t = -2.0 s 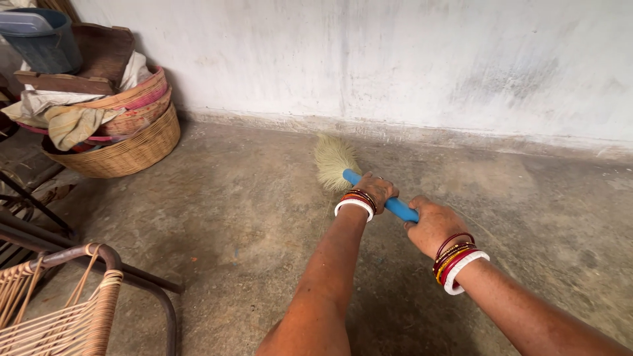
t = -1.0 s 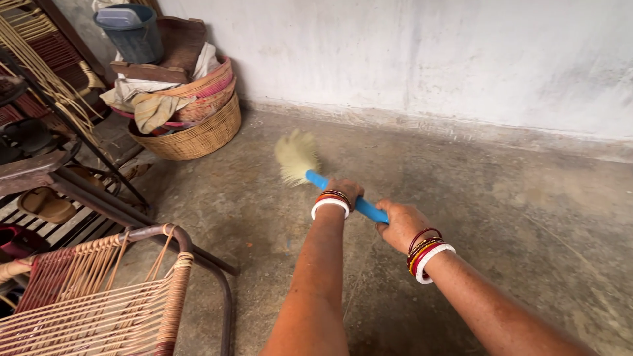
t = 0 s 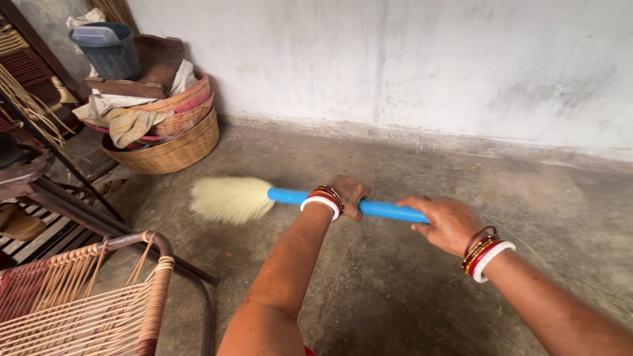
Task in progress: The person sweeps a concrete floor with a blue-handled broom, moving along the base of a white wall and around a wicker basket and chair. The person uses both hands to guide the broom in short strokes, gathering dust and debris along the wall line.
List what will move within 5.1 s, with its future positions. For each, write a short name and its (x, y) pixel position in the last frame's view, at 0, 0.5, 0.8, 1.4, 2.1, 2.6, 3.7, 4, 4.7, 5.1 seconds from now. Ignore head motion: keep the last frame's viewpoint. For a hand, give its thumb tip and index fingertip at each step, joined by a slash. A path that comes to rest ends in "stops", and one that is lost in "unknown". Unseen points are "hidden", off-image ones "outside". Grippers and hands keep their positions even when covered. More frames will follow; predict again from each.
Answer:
blue-handled grass broom: (287, 197) (354, 158) (351, 175) (297, 176) (242, 227) (284, 194) (339, 207) (309, 226) (400, 163) (456, 193)
left hand: (355, 219)/(359, 203) (382, 194)/(393, 180) (377, 203)/(387, 193) (330, 202)/(334, 195) (303, 248)/(302, 235) (347, 227)/(344, 209) (382, 244)/(393, 231) (372, 250)/(376, 234) (451, 209)/(456, 197) (503, 236)/(510, 220)
right hand: (412, 230)/(401, 207) (410, 216)/(411, 197) (404, 218)/(401, 200) (354, 220)/(348, 203) (348, 241)/(336, 224) (393, 232)/(386, 213) (431, 258)/(425, 231) (432, 255)/(423, 230) (510, 237)/(510, 213) (561, 261)/(560, 236)

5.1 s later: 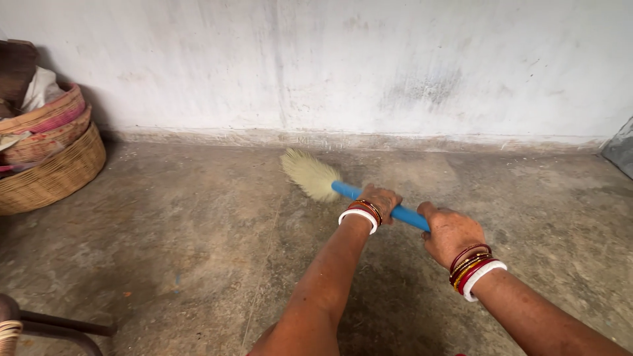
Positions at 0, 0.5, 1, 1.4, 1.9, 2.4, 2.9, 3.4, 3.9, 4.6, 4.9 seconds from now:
blue-handled grass broom: (345, 190) (318, 202) (246, 228) (289, 155) (376, 175) (353, 202) (275, 228) (230, 214) (287, 158) (270, 186) (231, 204)
left hand: (391, 221)/(394, 206) (370, 234)/(372, 217) (327, 242)/(329, 221) (366, 190)/(365, 172) (436, 205)/(434, 197) (414, 230)/(416, 211) (346, 240)/(348, 221) (309, 224)/(307, 206) (329, 179)/(331, 169) (325, 209)/(319, 190) (305, 215)/(297, 199)
right hand: (426, 235)/(423, 213) (413, 240)/(404, 217) (383, 236)/(371, 214) (417, 206)/(411, 188) (483, 220)/(480, 201) (465, 238)/(461, 217) (398, 243)/(392, 221) (361, 226)/(353, 206) (369, 195)/(357, 179) (348, 211)/(345, 196) (337, 212)/(332, 195)

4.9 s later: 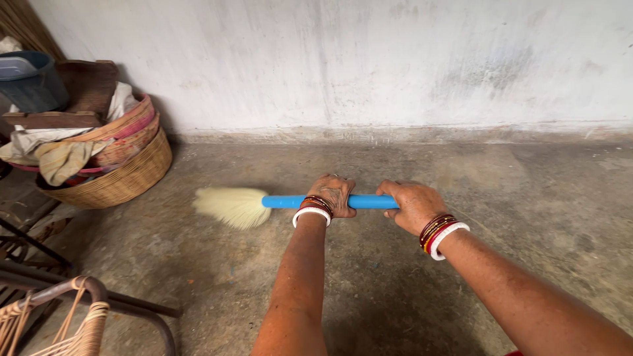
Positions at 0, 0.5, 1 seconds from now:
blue-handled grass broom: (280, 202) (292, 152) (362, 181)
left hand: (351, 214)/(344, 198) (358, 185)/(356, 169) (416, 202)/(414, 187)
right hand: (386, 212)/(381, 195) (389, 199)/(391, 182) (440, 209)/(445, 192)

